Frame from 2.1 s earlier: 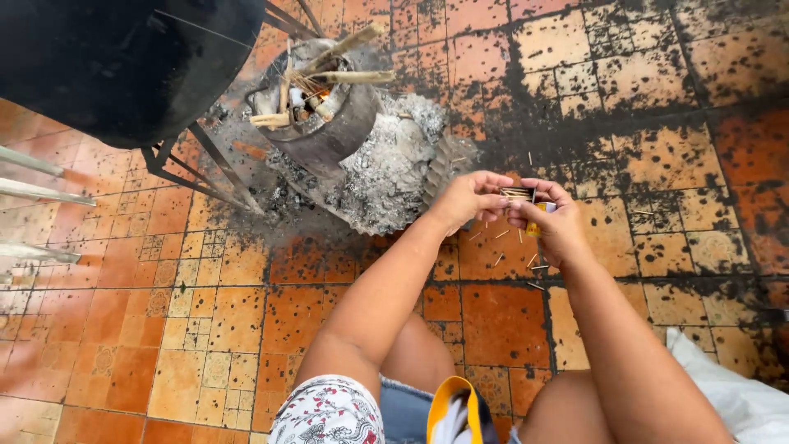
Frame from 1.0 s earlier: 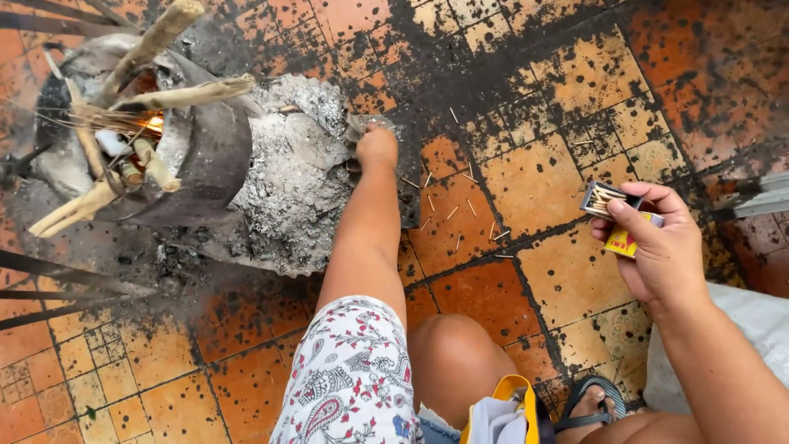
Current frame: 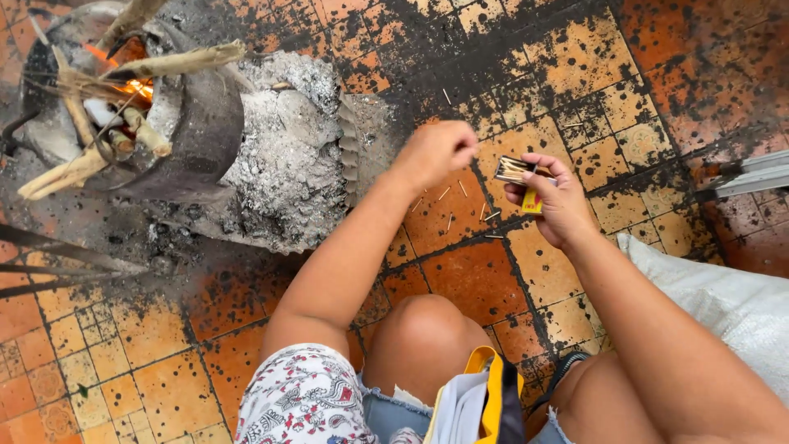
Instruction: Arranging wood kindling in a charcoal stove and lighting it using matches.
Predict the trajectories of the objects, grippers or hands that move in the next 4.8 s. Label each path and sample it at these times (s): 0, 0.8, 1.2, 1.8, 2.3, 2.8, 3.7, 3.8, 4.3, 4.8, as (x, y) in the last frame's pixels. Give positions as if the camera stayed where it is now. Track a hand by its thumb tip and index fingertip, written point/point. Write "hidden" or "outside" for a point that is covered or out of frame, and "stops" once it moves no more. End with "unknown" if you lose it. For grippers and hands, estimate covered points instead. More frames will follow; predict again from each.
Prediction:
matchbox tray with matches: (514, 170) (513, 168) (523, 168) (519, 166) (512, 172) (504, 176) (522, 163) (522, 162) (545, 157) (547, 156)
yellow and purple matchbox sleeve: (534, 197) (529, 197) (537, 198) (533, 195) (528, 198) (520, 198) (538, 190) (539, 191) (560, 189) (561, 189)
wooden matchstick: (417, 205) (417, 205) (417, 205) (426, 206) (487, 174) hidden hidden hidden hidden hidden
wooden matchstick: (482, 211) (482, 211) (482, 211) (482, 211) (482, 211) (482, 211) (482, 211) (482, 211) (484, 199) (486, 186)
left hand: (470, 158)/(465, 154) (405, 215)/(403, 215) (381, 214)/(375, 213) (423, 213)/(417, 212) (479, 182)/(472, 182) (495, 170)/(496, 170) (451, 223)/(443, 225) (456, 225)/(447, 227) (492, 217)/(484, 215) (489, 237)/(485, 230)
right hand: (524, 175)/(525, 160) (520, 168)/(528, 160) (529, 167)/(539, 160) (524, 166)/(533, 158) (526, 161)/(523, 160) (512, 167)/(513, 162) (528, 160)/(536, 154) (530, 160)/(537, 154) (553, 154)/(561, 149) (555, 153)/(564, 148)

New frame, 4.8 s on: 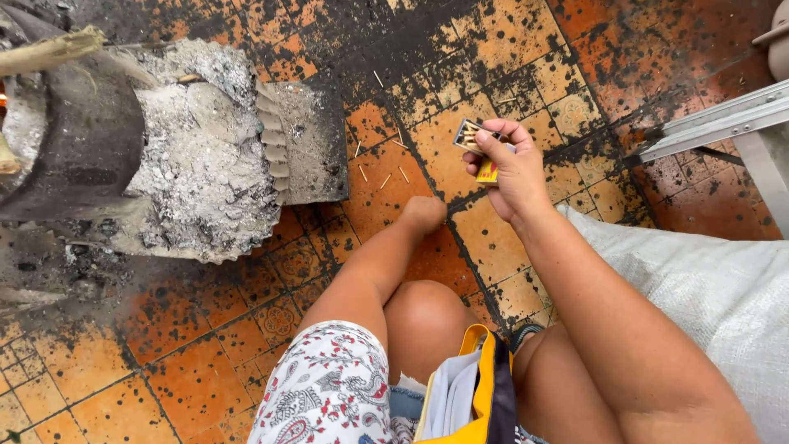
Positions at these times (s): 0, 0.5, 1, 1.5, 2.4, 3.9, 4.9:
matchbox tray with matches: (471, 136) (472, 130) (449, 137) (454, 121) (458, 126) (418, 139) (410, 125)
yellow and purple matchbox sleeve: (488, 169) (490, 162) (471, 158) (482, 152) (485, 159) (447, 171) (437, 161)
left hand: (440, 219)/(436, 213) (427, 166)/(420, 161) (436, 134)/(429, 124) (420, 211)/(421, 205) (419, 220)/(419, 224) (406, 130)/(403, 114) (411, 127)/(412, 103)
right hand: (477, 133)/(487, 126) (482, 120)/(485, 119) (459, 112)/(447, 118) (464, 113)/(465, 106) (466, 116)/(470, 109) (426, 123)/(425, 120) (418, 121)/(422, 105)

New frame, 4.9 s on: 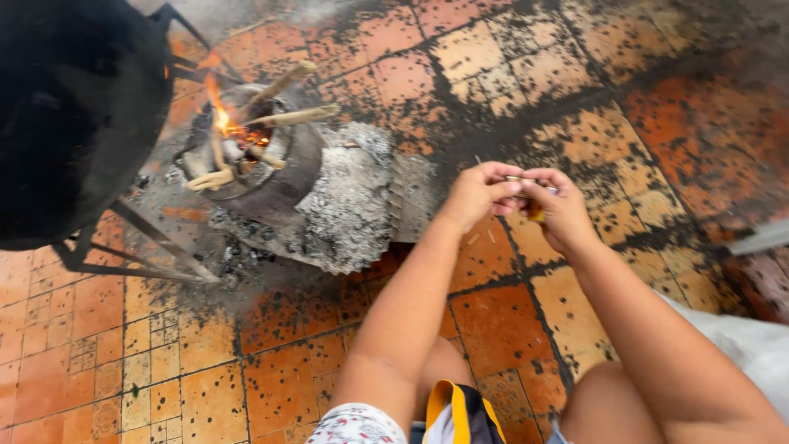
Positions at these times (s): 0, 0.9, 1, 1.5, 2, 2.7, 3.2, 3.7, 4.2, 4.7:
matchbox tray with matches: (515, 186) (440, 152) (435, 157) (417, 211) (396, 218) (398, 218) (429, 216) (400, 215) (398, 227) (407, 223)
yellow and purple matchbox sleeve: (536, 210) (555, 159) (562, 197) (518, 242) stops
wooden matchstick: (478, 160) (478, 160) (478, 160) (478, 160) (478, 160) (446, 167) hidden hidden hidden hidden
wooden matchstick: hidden hidden hidden (582, 201) (497, 175) hidden hidden hidden hidden hidden
left hand: (518, 186)/(519, 171) (435, 151)/(435, 142) (432, 158)/(430, 148) (415, 210)/(412, 200) (393, 219)/(388, 210) (396, 220)/(392, 212) (428, 200)/(431, 198) (395, 217)/(393, 208) (392, 225)/(390, 219) (401, 221)/(399, 213)
right hand: (522, 184)/(525, 175) (545, 176)/(550, 153) (553, 209)/(561, 187) (577, 205)/(583, 198) (498, 176)/(502, 173) (453, 174)/(455, 172) (435, 211)/(438, 206) (465, 193)/(459, 181) (454, 235)/(448, 215) (483, 224)/(497, 220)

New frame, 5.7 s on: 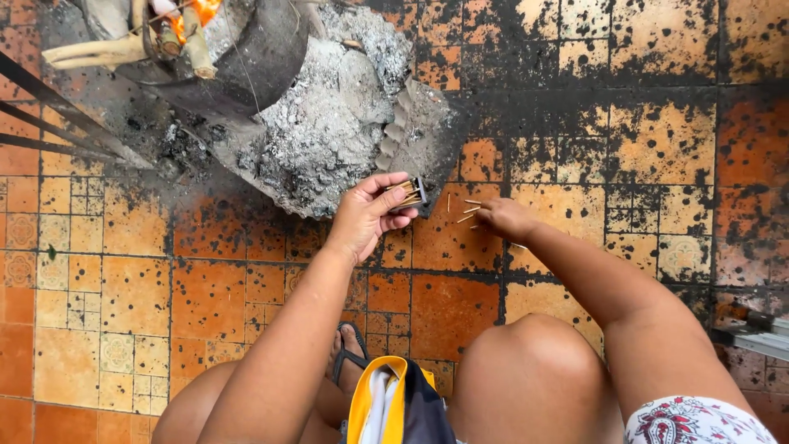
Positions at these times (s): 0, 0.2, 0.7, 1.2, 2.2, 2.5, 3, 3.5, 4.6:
matchbox tray with matches: (412, 194) (413, 195) (412, 191) (449, 184) (463, 175) (446, 168) (436, 162) (432, 159) (426, 166)
wooden matchstick: (449, 202) (449, 202) (449, 202) (449, 202) (449, 202) (449, 202) (449, 202) (449, 202) (461, 137)
left hand: (403, 191)/(405, 176) (405, 191)/(407, 176) (406, 186)/(408, 173) (439, 168)/(452, 162) (449, 148)/(466, 155) (438, 145)/(444, 147) (428, 140)/(433, 143) (423, 138)/(430, 141) (407, 138)/(428, 150)
right hand: (482, 225)/(481, 218) (483, 229)/(483, 218) (486, 217)/(495, 212) (465, 183)/(463, 174) (477, 181)/(475, 171) (493, 178)/(492, 170) (474, 224)/(481, 209) (467, 214)/(466, 209) (469, 148)/(476, 146)

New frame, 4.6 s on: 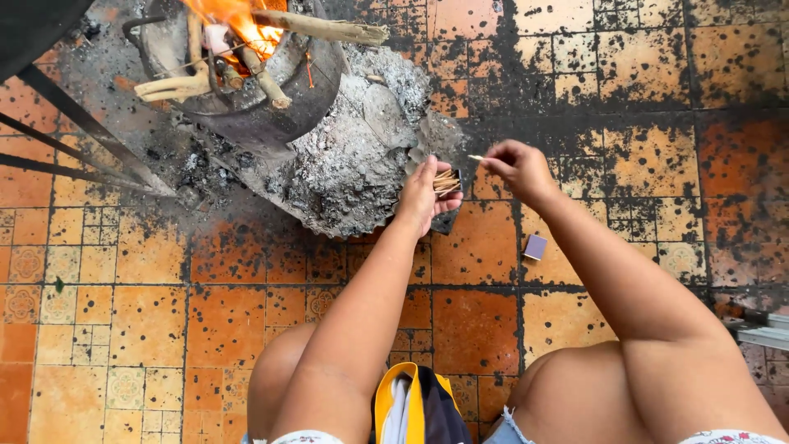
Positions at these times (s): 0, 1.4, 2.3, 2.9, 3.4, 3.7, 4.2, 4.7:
matchbox tray with matches: (446, 184) (460, 166) (470, 160) (474, 163) (474, 167) (477, 172) (478, 172) (480, 178)
yellow and purple matchbox sleeve: (535, 248) (528, 256) (507, 161) (506, 166) (503, 169) (505, 166) (513, 170) (513, 170)
left hand: (430, 159)/(446, 169) (478, 175)/(465, 152) (482, 166)/(476, 147) (483, 167)/(481, 151) (481, 155)/(480, 154) (482, 151)/(485, 156) (485, 185)/(488, 156) (489, 192)/(494, 163)
right hand: (482, 167)/(487, 165) (524, 259)/(524, 241) (501, 179)/(498, 143) (497, 163)/(501, 149) (489, 159)/(497, 153) (488, 166)/(500, 157) (494, 163)/(504, 159) (488, 170)/(504, 164)

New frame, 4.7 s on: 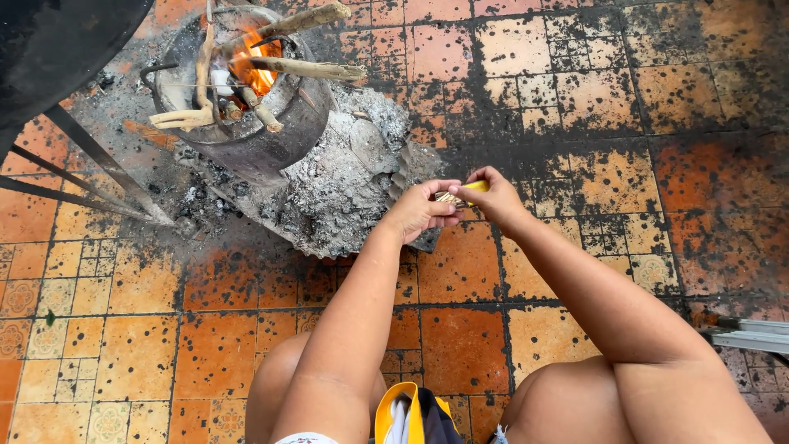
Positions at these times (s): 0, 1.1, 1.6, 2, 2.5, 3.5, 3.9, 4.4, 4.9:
yellow and purple matchbox sleeve: (475, 187) (475, 185) (474, 182) (473, 180) (455, 186) (449, 178) (462, 199) (518, 326) (675, 326)
left hand: (456, 209)/(460, 183) (456, 199)/(456, 176) (458, 191)/(458, 168) (455, 183)/(452, 165) (436, 162)/(450, 162) (362, 155)/(346, 158) (372, 151)/(379, 162) (205, 46)/(216, 57) outside
right hand: (453, 189)/(469, 184) (460, 184)/(469, 179) (465, 177)/(471, 170) (454, 177)/(469, 171) (451, 175)/(452, 173) (447, 179)/(449, 167) (469, 192)/(461, 185) (525, 313)/(521, 303) (741, 340)/(684, 293)

